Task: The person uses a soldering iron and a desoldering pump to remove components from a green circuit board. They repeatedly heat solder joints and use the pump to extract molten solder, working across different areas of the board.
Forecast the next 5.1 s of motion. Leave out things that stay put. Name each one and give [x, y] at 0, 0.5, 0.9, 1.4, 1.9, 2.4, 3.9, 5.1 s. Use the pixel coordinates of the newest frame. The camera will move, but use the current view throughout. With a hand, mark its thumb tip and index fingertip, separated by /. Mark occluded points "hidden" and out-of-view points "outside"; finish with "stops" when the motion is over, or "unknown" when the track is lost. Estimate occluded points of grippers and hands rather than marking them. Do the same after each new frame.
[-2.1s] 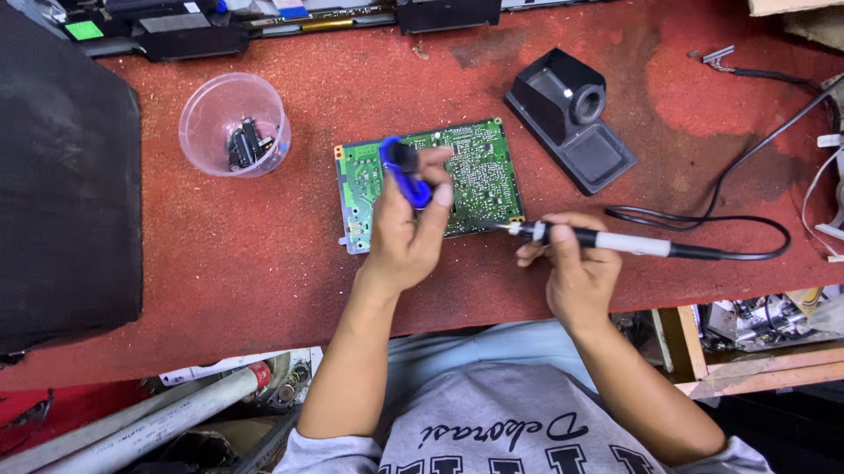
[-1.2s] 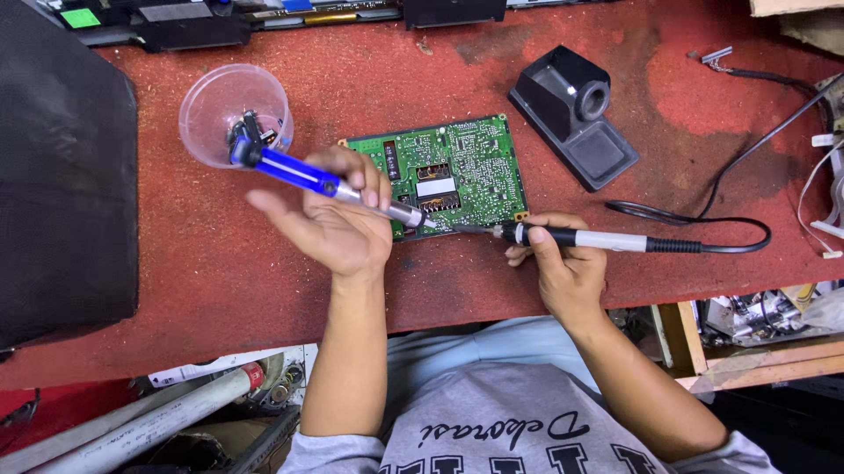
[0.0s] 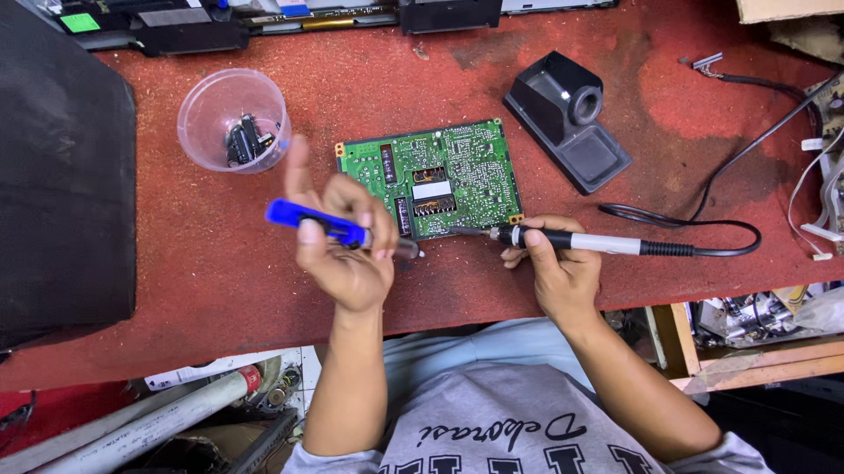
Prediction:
blue and silver desoldering pump: [348, 233] [357, 237] [368, 239] [349, 229] [367, 209] [390, 195] [350, 190] [356, 217]
left hand: [309, 219]/[298, 145] [315, 212]/[349, 135] [366, 230]/[292, 158] [322, 221]/[303, 156] [319, 198]/[348, 137] [373, 185]/[380, 134] [372, 173]/[308, 129] [255, 217]/[377, 206]
right hand: [532, 233]/[531, 223] [535, 234]/[532, 225] [531, 237]/[530, 226] [528, 236]/[527, 225] [527, 234]/[524, 223] [548, 228]/[544, 219] [525, 235]/[524, 222] [543, 230]/[539, 220]

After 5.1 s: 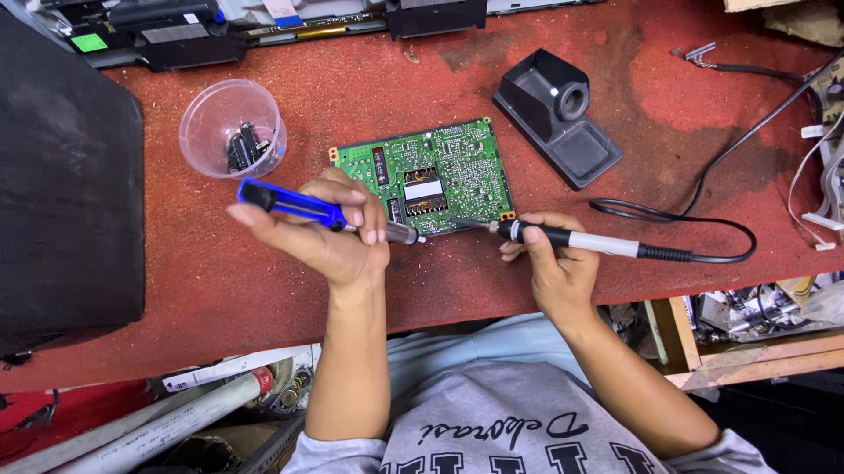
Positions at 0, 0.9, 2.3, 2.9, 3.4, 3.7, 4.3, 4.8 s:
blue and silver desoldering pump: [335, 217] [358, 201] [346, 207] stops
left hand: [237, 219]/[355, 206] [277, 205]/[378, 196] [262, 214]/[363, 208] stops
right hand: [529, 227]/[527, 216] [519, 227]/[521, 213] [515, 227]/[517, 213] [512, 228]/[514, 215] [516, 227]/[518, 214] [517, 228]/[519, 215] [513, 231]/[517, 218] [509, 232]/[513, 220]

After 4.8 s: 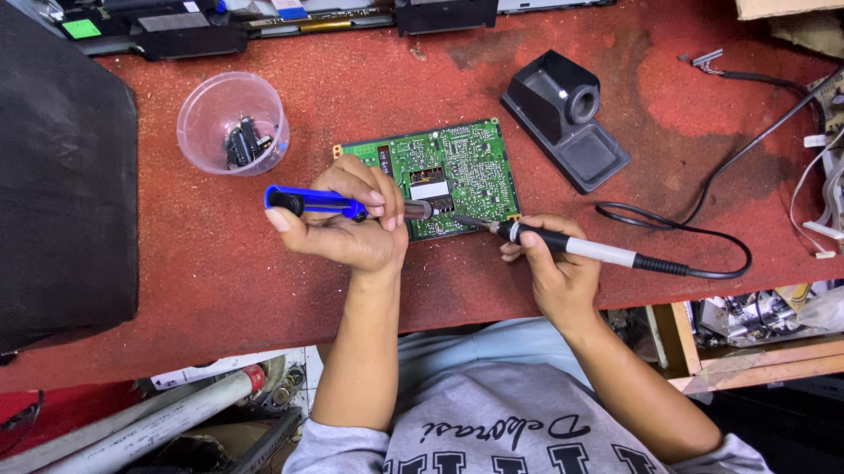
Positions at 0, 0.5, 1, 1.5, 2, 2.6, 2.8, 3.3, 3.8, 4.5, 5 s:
blue and silver desoldering pump: [353, 208] [351, 209] [349, 210] [347, 209] [297, 220] [290, 261] [283, 305] [331, 236] [187, 97] [237, 120] [247, 120]
black and white soldering iron: [566, 244] [566, 244] [566, 245] [563, 245] [595, 234] [607, 232] [627, 225] [577, 193] [515, 80] [484, 100] [470, 109]
left hand: [270, 216]/[374, 212] [269, 217]/[371, 212] [266, 219]/[369, 213] [264, 217]/[369, 212] [189, 235]/[291, 225] [245, 245]/[196, 205] [241, 320]/[227, 246] [331, 234]/[357, 214] [99, 80]/[118, 18] [178, 108]/[212, 71] [194, 105]/[224, 73]
right hand: [517, 235]/[522, 223] [522, 234]/[526, 221] [522, 234]/[526, 221] [509, 239]/[515, 227] [560, 222]/[554, 213] [576, 215]/[567, 207] [598, 206]/[589, 195] [538, 182]/[534, 172] [477, 77]/[484, 80] [449, 104]/[457, 103] [435, 117]/[446, 117]

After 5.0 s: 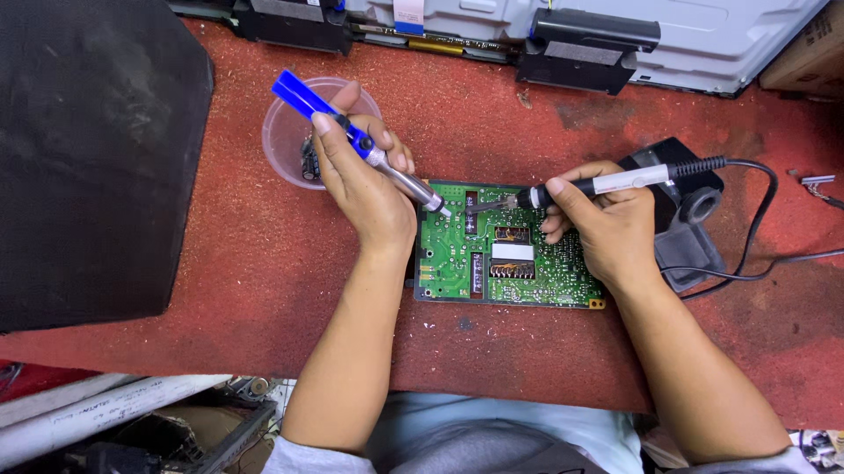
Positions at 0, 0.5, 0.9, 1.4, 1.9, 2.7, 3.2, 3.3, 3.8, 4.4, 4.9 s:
left hand: [318, 123]/[353, 91] [330, 126]/[364, 90] [333, 124]/[366, 93] [331, 124]/[364, 92] [328, 125]/[363, 92] [331, 124]/[364, 92] [328, 124]/[363, 91] [330, 123]/[361, 92] [327, 125]/[365, 92] [304, 136]/[369, 101] [290, 144]/[379, 142]

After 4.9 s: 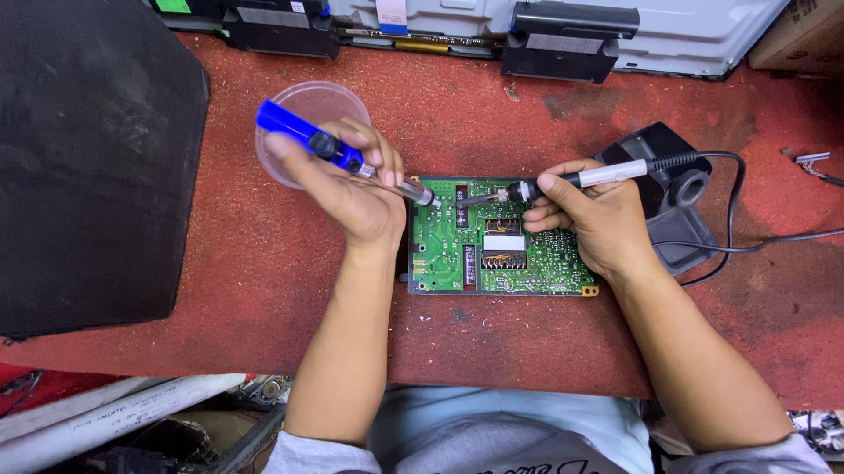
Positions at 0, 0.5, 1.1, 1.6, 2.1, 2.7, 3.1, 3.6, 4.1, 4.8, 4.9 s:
blue and silver desoldering pump: [351, 159] [373, 157] [386, 155] [445, 142] [368, 133] [353, 132] [352, 131] [352, 132] [356, 134] [315, 169] [301, 166]
black and white soldering iron: [578, 178] [579, 179] [590, 176] [642, 161] [583, 184] [576, 186] [579, 184] [581, 181] [591, 179] [580, 188] [579, 187]
left hand: [274, 145]/[361, 140] [326, 132]/[384, 136] [356, 134]/[399, 134] [469, 150]/[466, 98] [379, 113]/[357, 63] [351, 104]/[338, 63] [348, 105]/[339, 62] [346, 105]/[340, 64] [350, 106]/[347, 65] [218, 156]/[334, 185] [214, 139]/[303, 148]
right hand: [542, 179]/[543, 176] [544, 179]/[545, 175] [553, 175]/[554, 173] [604, 154]/[606, 151] [545, 185]/[551, 179] [540, 189]/[544, 182] [542, 187]/[547, 180] [544, 183]/[549, 178] [555, 179]/[558, 176] [542, 190]/[545, 184] [541, 190]/[544, 184]

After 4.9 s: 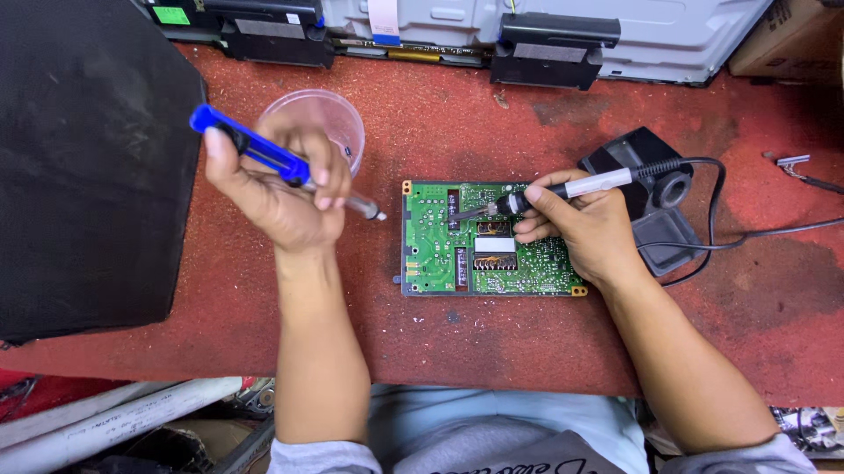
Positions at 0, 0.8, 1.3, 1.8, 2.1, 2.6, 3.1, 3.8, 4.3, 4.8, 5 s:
blue and silver desoldering pump: [295, 169] [319, 145] [320, 146] [322, 146] [322, 146] [321, 145] [325, 145] stops
left hand: [212, 143]/[297, 151] [285, 110]/[301, 60] [282, 111]/[310, 64] [285, 112]/[314, 63] [285, 110]/[314, 63] [283, 112]/[314, 64] [288, 112]/[319, 64] [286, 112]/[317, 65] [289, 111]/[318, 66] stops

